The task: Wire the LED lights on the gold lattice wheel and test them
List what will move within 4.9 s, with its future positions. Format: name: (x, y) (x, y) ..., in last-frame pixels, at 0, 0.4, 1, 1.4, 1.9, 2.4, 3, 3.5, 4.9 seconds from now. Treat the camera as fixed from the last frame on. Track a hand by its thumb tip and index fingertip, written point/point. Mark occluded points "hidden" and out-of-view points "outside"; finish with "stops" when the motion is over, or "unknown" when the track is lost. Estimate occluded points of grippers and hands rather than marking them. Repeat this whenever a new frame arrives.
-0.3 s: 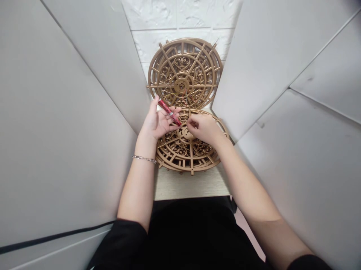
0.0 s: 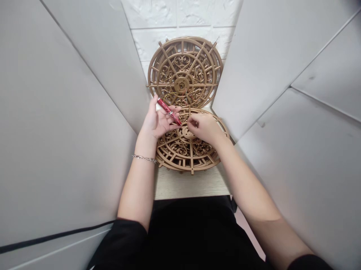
red pen-shaped battery tester: (169, 111) (169, 111) (169, 111) (169, 112) (169, 112) (170, 113) (171, 116) (171, 116) (182, 130)
left hand: (154, 94)/(178, 105) (155, 95)/(178, 104) (154, 94)/(178, 104) (155, 95)/(178, 104) (156, 95)/(179, 105) (159, 95)/(178, 101) (162, 97)/(174, 110) (161, 97)/(171, 111) (184, 108)/(184, 131)
right hand: (190, 124)/(189, 127) (189, 124)/(188, 128) (189, 123)/(189, 127) (189, 123)/(189, 127) (189, 124)/(188, 127) (189, 125)/(187, 128) (187, 124)/(188, 127) (185, 130)/(186, 133) (187, 113)/(183, 115)

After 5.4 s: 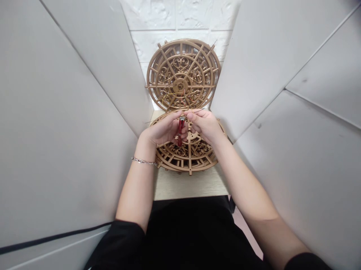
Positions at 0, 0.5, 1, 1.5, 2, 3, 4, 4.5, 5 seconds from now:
red pen-shaped battery tester: (180, 131) (180, 131) (181, 132) (180, 132) (177, 129) (164, 114) stops
left hand: (182, 109)/(182, 132) (183, 112)/(182, 132) (185, 114)/(183, 131) (184, 116)/(182, 132) (179, 113)/(177, 128) (154, 102)/(157, 110) stops
right hand: (187, 114)/(183, 115) (186, 115)/(181, 115) (185, 115)/(181, 117) (185, 115)/(182, 117) (186, 114)/(182, 117) (181, 124)/(179, 129) (184, 123)/(183, 130) stops

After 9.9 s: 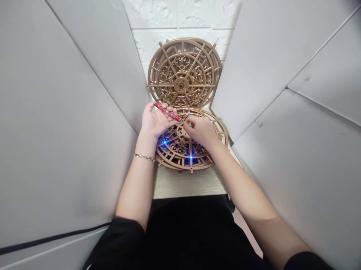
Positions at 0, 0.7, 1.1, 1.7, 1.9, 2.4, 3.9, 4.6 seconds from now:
left hand: (157, 101)/(162, 108) (157, 101)/(163, 107) (157, 101)/(164, 107) (158, 101)/(164, 107) (158, 101)/(164, 108) (157, 101)/(164, 107) (157, 99)/(169, 103) (157, 99)/(166, 107)

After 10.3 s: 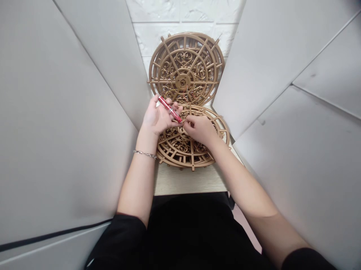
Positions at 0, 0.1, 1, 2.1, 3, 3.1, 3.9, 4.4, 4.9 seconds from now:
left hand: (159, 95)/(168, 103) (159, 95)/(169, 104) (159, 96)/(171, 106) (160, 94)/(170, 108) (164, 95)/(172, 103) (166, 96)/(173, 102) (161, 93)/(171, 97) (162, 91)/(172, 97) (163, 89)/(175, 97)

